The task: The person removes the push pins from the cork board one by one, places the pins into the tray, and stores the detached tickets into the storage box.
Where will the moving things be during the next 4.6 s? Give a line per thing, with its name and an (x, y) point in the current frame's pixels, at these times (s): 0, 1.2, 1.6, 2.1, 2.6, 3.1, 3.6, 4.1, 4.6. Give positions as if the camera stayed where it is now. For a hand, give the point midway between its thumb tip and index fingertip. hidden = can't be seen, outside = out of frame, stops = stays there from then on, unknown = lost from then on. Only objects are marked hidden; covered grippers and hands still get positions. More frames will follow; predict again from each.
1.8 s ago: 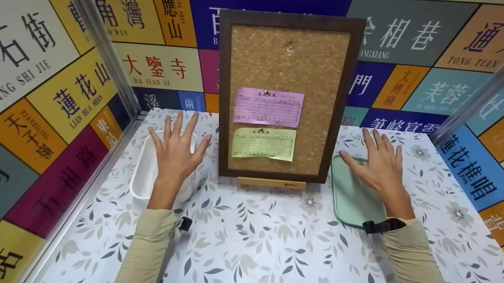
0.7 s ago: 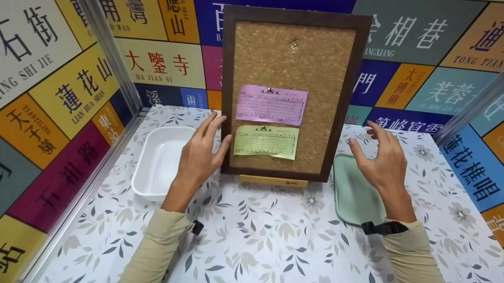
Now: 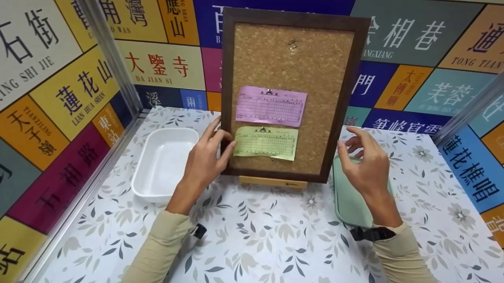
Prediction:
right hand: (348, 132) (291, 135) (280, 135) (272, 130) (270, 128) (268, 128) (267, 129) stops

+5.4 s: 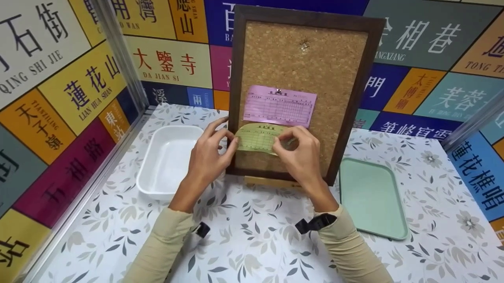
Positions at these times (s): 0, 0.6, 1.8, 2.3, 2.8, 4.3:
yellow-green paper ticket: (265, 138) (262, 137) (261, 139) (252, 145) (241, 145) (200, 153)
small metal push pin: (276, 138) (288, 142) (336, 152) (349, 160) (352, 159) (355, 166)
left hand: (241, 136) (236, 132) (234, 130) (230, 127) (223, 122) (201, 118)
right hand: (283, 137) (296, 141) (343, 150) (355, 157) (359, 156) (361, 163)

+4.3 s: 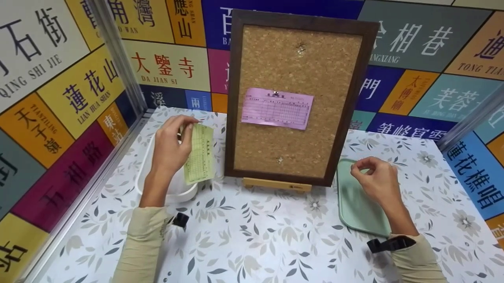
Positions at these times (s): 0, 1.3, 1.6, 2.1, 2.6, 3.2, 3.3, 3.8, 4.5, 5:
yellow-green paper ticket: (199, 154) (180, 157) (182, 159) (184, 165) stops
small metal push pin: (352, 167) (353, 175) (352, 178) (351, 183) stops
left hand: (199, 120) (184, 127) (185, 129) (185, 137) (188, 135) (197, 129) (199, 128) (209, 126) (230, 124) (240, 119)
right hand: (358, 164) (359, 173) (359, 176) (358, 181) (358, 180) (362, 169) (363, 166) (366, 152) (346, 140) (325, 133)

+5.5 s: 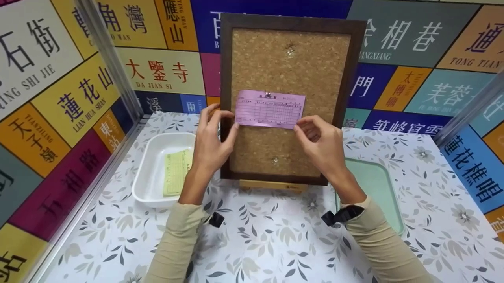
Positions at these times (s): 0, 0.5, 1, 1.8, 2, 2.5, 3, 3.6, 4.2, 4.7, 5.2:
small metal push pin: (268, 94) (268, 94) (268, 94) (268, 94) (268, 94) (267, 95) (267, 95) (266, 95) (264, 97) (270, 100) (281, 104)
right hand: (301, 123) (290, 114) (278, 105) (275, 97) (274, 96) (272, 95) (273, 93) (272, 93) (269, 96) (275, 99) (288, 104)

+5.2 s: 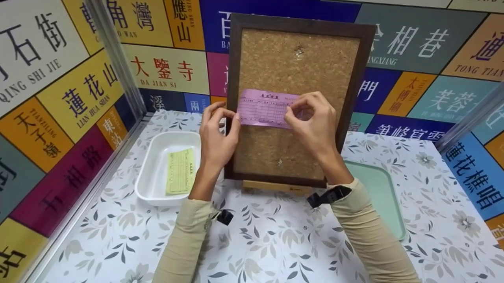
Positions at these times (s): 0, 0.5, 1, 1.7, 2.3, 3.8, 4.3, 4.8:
pink paper ticket: (270, 108) (255, 101) (251, 101) (250, 105) (246, 113) (193, 157) (182, 165) (181, 168)
small metal push pin: (288, 106) (301, 115) (317, 125) (337, 137) (352, 150) (365, 168) (366, 171) (366, 176)
left hand: (242, 114) (227, 107) (223, 105) (221, 103) (217, 103) (191, 122) (183, 131) (182, 136)
right hand: (295, 106) (307, 116) (323, 123) (344, 135) (358, 148) (369, 167) (371, 168) (371, 173)

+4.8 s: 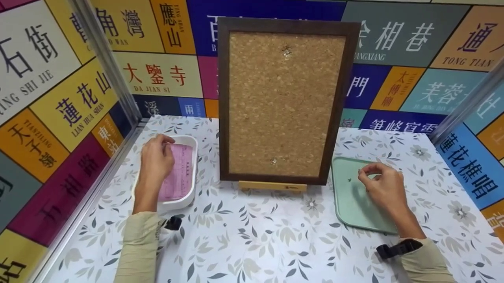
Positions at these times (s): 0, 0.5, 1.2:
small metal push pin: (360, 171) (356, 182) (356, 185)
left hand: (176, 140) (179, 145) (183, 149)
right hand: (365, 168) (361, 180) (362, 181)

